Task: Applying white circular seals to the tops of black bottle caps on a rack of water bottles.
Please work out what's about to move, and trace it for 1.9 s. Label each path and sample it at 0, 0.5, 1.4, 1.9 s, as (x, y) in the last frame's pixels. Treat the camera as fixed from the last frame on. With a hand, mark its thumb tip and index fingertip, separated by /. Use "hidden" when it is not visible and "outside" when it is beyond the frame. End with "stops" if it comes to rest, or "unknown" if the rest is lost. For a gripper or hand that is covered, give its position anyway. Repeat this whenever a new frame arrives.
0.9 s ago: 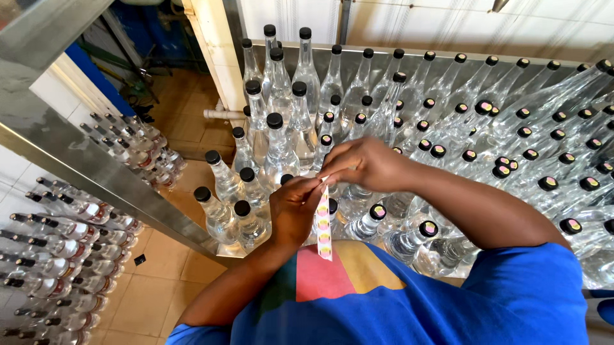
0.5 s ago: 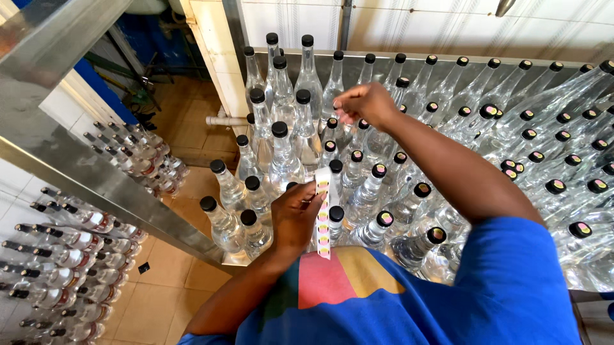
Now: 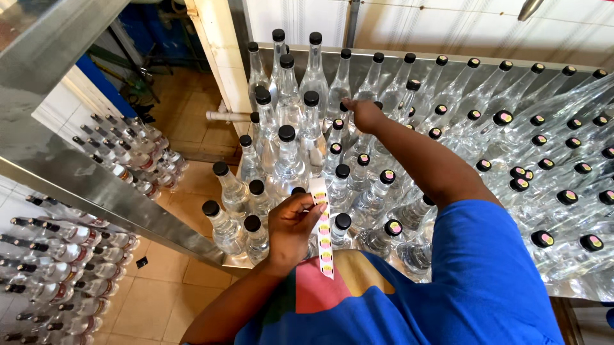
white strip of round stickers: (323, 230) (322, 229) (333, 212) (348, 198)
left hand: (324, 202)/(323, 209) (318, 204)/(318, 198) (327, 197)/(325, 179) (344, 201)/(352, 202)
right hand: (358, 114)/(343, 100) (357, 117)/(342, 97) (326, 186)/(324, 167) (361, 200)/(352, 197)

